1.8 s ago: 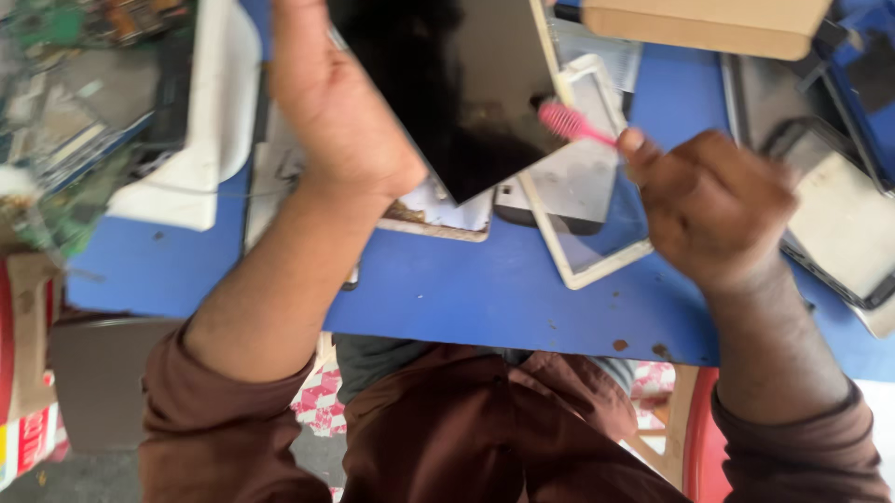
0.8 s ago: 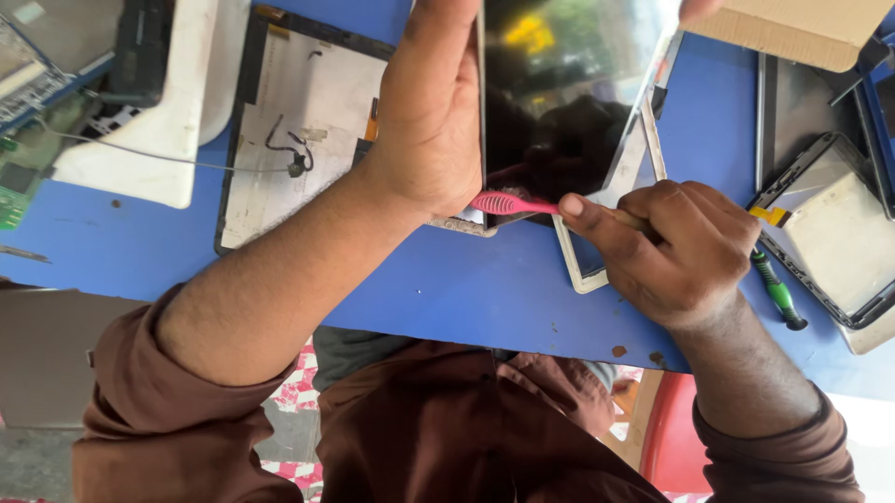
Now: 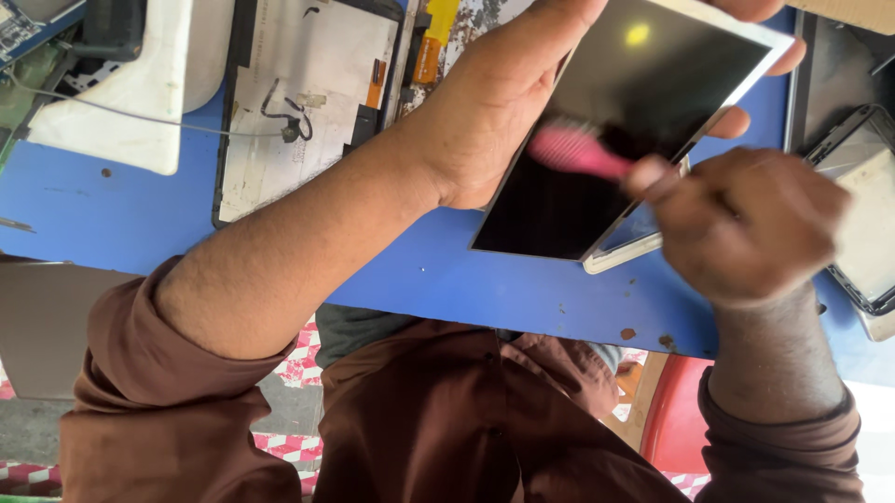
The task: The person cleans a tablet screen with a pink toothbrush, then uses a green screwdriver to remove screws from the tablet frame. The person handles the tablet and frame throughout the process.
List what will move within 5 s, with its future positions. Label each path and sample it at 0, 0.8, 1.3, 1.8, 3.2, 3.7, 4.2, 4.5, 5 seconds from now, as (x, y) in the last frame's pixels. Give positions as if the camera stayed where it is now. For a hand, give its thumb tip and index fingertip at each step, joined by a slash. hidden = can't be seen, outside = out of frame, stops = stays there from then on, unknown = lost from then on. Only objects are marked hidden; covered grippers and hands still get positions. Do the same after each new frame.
black tablet screen panel with silver edge: (622, 123) (588, 161) (595, 168) (648, 182) (769, 117) (757, 148) (721, 83) (663, 76) outside
pink toothbrush: (626, 170) (569, 225) (694, 152) (665, 158) (765, 132) (678, 167) (801, 116) (750, 157) (664, 171)
left hand: outside outside/(710, 126) outside/(755, 116) outside/(765, 114) (768, 111)/outside (751, 169)/(853, 8) (730, 63)/outside (695, 23)/outside outside
right hand: (605, 185)/(663, 201) (585, 228)/(610, 222) (707, 182)/(706, 149) (681, 167)/(698, 152) (775, 158)/(812, 124) (716, 181)/(726, 182) (818, 139)/(836, 119) (766, 173)/(784, 150) (691, 182)/(700, 170)

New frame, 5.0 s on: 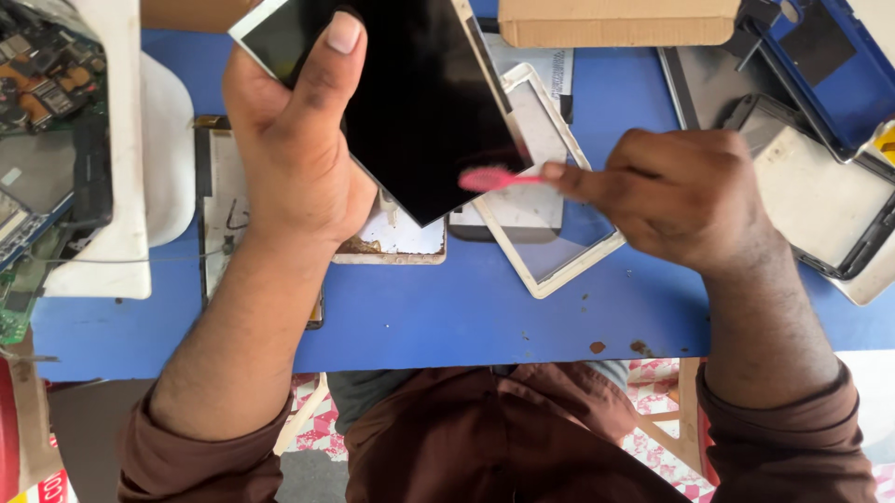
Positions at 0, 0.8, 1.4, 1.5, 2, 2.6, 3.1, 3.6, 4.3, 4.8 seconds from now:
black tablet screen panel with silver edge: (396, 77) (421, 28) (592, 132) (584, 145) (571, 87) (568, 78) (548, 32) (537, 31) (561, 22) (530, 18)
pink toothbrush: (538, 179) (590, 117) (793, 110) (783, 116) (614, 109) (568, 121) (495, 176) (544, 132) (502, 183) (702, 67)
left hand: (343, 22)/(334, 59) (297, 19)/outside (515, 143)/(515, 94) (518, 162)/(527, 112) (475, 103)/(519, 42) (398, 70)/(505, 46) (341, 36)/(458, 4) (325, 43)/outside (327, 23)/outside (310, 49)/outside
right hand: (564, 181)/(562, 170) (603, 129)/(605, 94) (707, 103)/(725, 75) (700, 88)/(730, 57) (627, 134)/(628, 96) (587, 144)/(573, 121) (525, 178)/(502, 162) (560, 159)/(538, 153) (528, 191)/(567, 197) (670, 86)/(688, 92)

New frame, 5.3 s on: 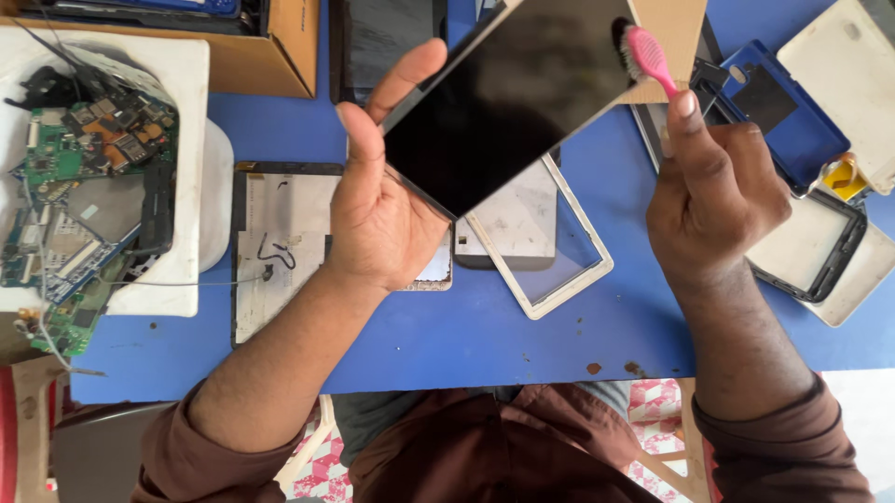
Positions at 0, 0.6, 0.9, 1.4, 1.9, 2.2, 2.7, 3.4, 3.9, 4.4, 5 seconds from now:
black tablet screen panel with silver edge: (517, 87) (543, 127) (540, 122) (533, 149) (537, 150) (520, 142) (509, 130) (497, 107) (489, 93) (534, 137) (516, 147)
pink toothbrush: (673, 94) (529, 177) (551, 164) (527, 178) (541, 176) (641, 107) (694, 94) (521, 185) (527, 187) (496, 209) (509, 178)
left hand: (344, 115)/(432, 77) (400, 128)/(492, 92) (409, 137)/(494, 93) (401, 133)/(482, 100) (431, 170)/(486, 111) (478, 156)/(492, 106) (427, 117)/(464, 82) (370, 103)/(441, 65) (352, 110)/(439, 57) (371, 137)/(498, 108) (360, 123)/(493, 131)
right hand: (665, 125)/(663, 113) (547, 189)/(550, 183) (552, 179)/(551, 166) (549, 192)/(544, 174) (570, 195)/(560, 175) (643, 148)/(647, 132) (714, 138)/(700, 100) (560, 206)/(533, 189) (553, 205)/(565, 207) (515, 220)/(518, 210) (522, 194)/(505, 180)

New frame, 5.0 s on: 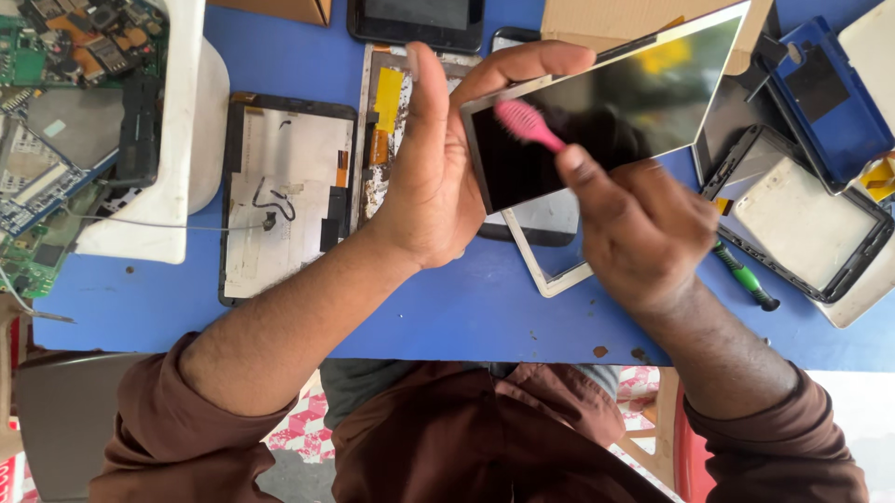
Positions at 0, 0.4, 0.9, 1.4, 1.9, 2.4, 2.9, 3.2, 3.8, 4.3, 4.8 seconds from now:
black tablet screen panel with silver edge: (594, 115) (561, 86) (504, 38) (546, 43) (584, 51) (603, 65) (628, 97) (626, 100) (623, 90) (607, 107) (582, 51)
pink toothbrush: (562, 148) (501, 187) (580, 132) (722, 57) (527, 188) (598, 126) (539, 181) (578, 157) (723, 87) (764, 72) (735, 79)
left hand: (410, 59)/(564, 91) (407, 39)/(520, 65) (333, 19)/(445, 9) (365, 48)/outside (393, 43)/(509, 11) (412, 61)/(535, 10) (451, 75)/(574, 58) (451, 73)/(574, 55) (449, 54)/(565, 44) (454, 54)/(566, 46) outside
right hand: (572, 168)/(562, 151) (532, 212)/(505, 194) (580, 157)/(577, 152) (719, 101)/(727, 77) (534, 198)/(555, 199) (600, 139)/(600, 129) (569, 194)/(551, 184) (587, 173)/(588, 167) (717, 126)/(723, 108) (763, 116)/(793, 74) (734, 113)/(758, 81)

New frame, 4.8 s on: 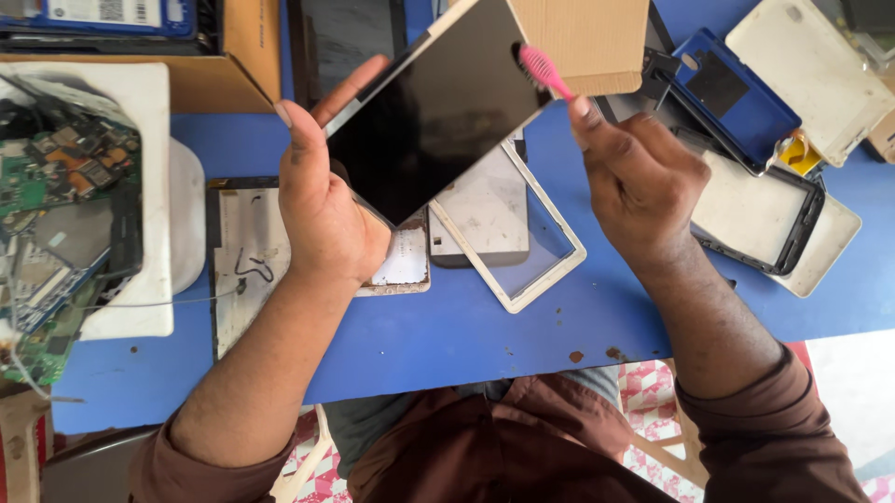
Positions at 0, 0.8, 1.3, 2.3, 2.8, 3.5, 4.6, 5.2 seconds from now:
black tablet screen panel with silver edge: (434, 109) (429, 151) (383, 111) (433, 135) (440, 159) (447, 162) (457, 138) (432, 119)
pink toothbrush: (571, 98) (563, 96) (481, 169) (428, 211) (434, 206) (449, 188) (445, 203) (426, 205)
left hand: (278, 106)/(380, 75) (282, 113)/(388, 95) (243, 113)/(335, 71) (273, 118)/(399, 104) (298, 142)/(431, 142) (300, 130)/(417, 116) (287, 195)/(434, 112) (244, 163)/(388, 102)
right hand: (585, 122)/(582, 96) (582, 117)/(567, 93) (494, 179)/(490, 177) (445, 228)/(455, 223) (456, 216)/(438, 212) (461, 199)/(450, 188) (471, 209)/(445, 201) (452, 210)/(422, 205)

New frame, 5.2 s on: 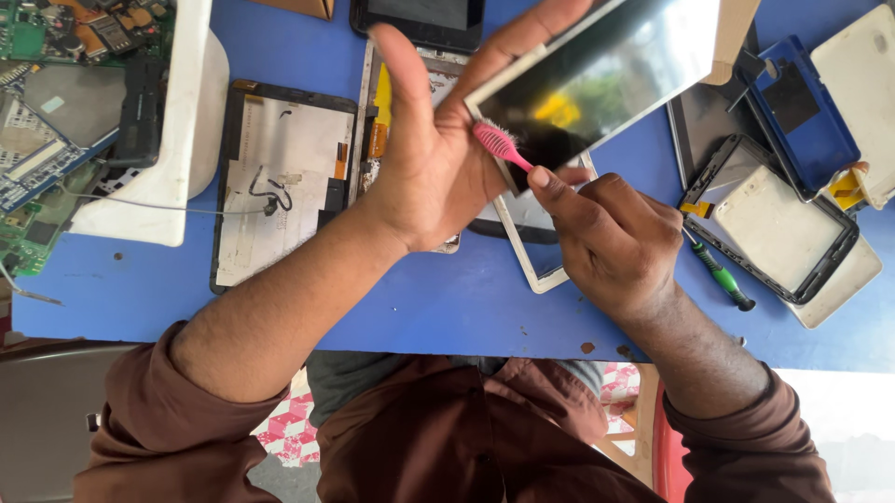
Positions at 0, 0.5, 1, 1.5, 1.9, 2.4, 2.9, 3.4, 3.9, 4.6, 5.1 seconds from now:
black tablet screen panel with silver edge: (608, 73) (583, 66) (500, 38) (546, 44) (608, 26) (603, 26) (648, 108) (628, 100) (636, 103) (651, 96) (655, 114)
pink toothbrush: (531, 169) (504, 161) (521, 179) (665, 114) (713, 108) (806, 62) (589, 147) (644, 123) (606, 149) (624, 166) (615, 164)
left hand: (368, 55)/(548, 34) (341, 23)/(490, 1) (343, 1)/outside outside outside (415, 11)/(535, 2) (587, 145)/(603, 67) (581, 133)/(600, 62) (581, 140)/(600, 73) (582, 151)/(604, 77) (581, 152)/(615, 76)
right hand: (552, 183)/(535, 169) (536, 178)/(509, 159) (551, 190)/(530, 185) (658, 117)/(659, 136) (702, 118)/(710, 129) (781, 105)/(775, 114) (611, 167)/(606, 145) (640, 152)/(634, 129) (622, 169)/(622, 149) (622, 175)/(629, 164) (650, 175)/(651, 159)

